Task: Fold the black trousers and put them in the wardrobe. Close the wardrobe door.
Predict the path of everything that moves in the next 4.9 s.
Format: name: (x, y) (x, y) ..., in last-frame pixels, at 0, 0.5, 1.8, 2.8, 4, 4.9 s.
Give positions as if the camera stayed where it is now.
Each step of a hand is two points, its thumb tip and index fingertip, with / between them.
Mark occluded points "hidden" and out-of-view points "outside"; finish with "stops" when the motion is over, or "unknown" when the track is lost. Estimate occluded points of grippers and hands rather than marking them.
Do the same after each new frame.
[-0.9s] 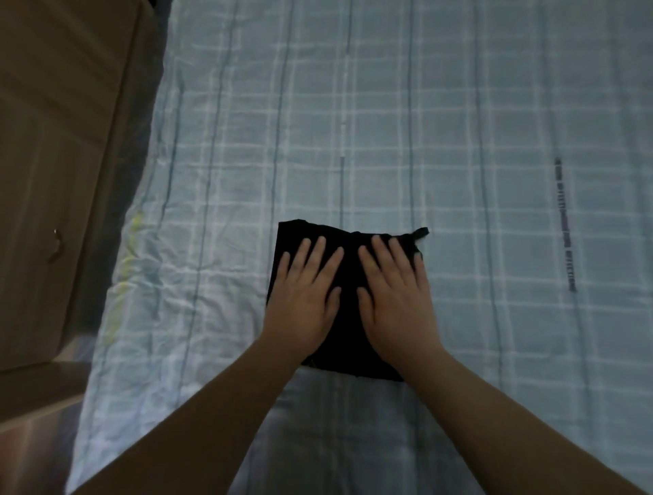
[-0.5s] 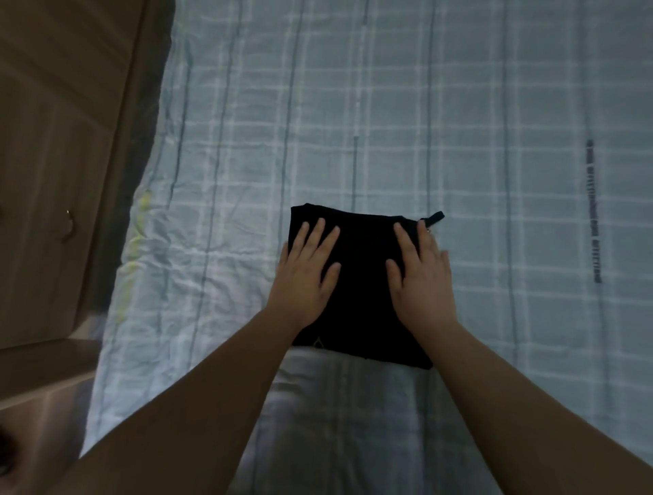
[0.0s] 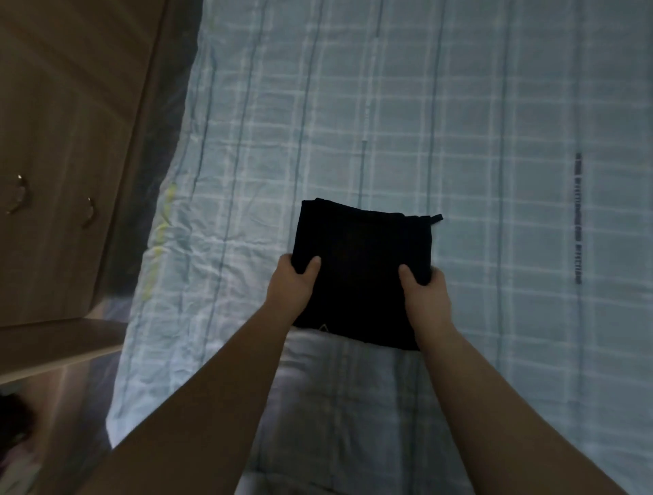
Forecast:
folded black trousers: (361, 276) (334, 268) outside outside outside outside
left hand: (317, 254)/(301, 256) (244, 267)/(247, 257) unknown
right hand: (404, 265)/(418, 263) (371, 275)/(368, 258) unknown

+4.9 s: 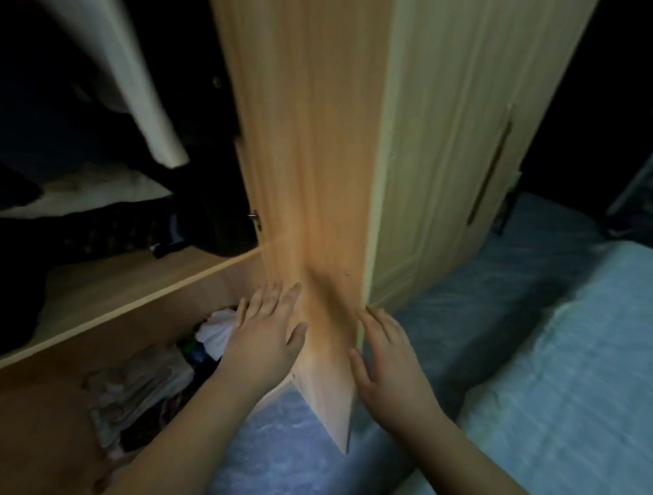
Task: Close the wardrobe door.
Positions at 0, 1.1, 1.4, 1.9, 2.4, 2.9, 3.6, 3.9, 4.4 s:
right wooden wardrobe door: (311, 194) (146, 201) (134, 181) (114, 175) (56, 297) (56, 297) (56, 297) (56, 297) (102, 164)
left hand: (302, 317)/(295, 279) (38, 388)/(22, 339) outside outside outside unknown
right hand: (353, 350)/(358, 309) (112, 380)/(94, 320) (73, 353)/(67, 293) (91, 327)/(68, 287) outside outside outside (68, 367)/(49, 315) (98, 312)/(72, 267)

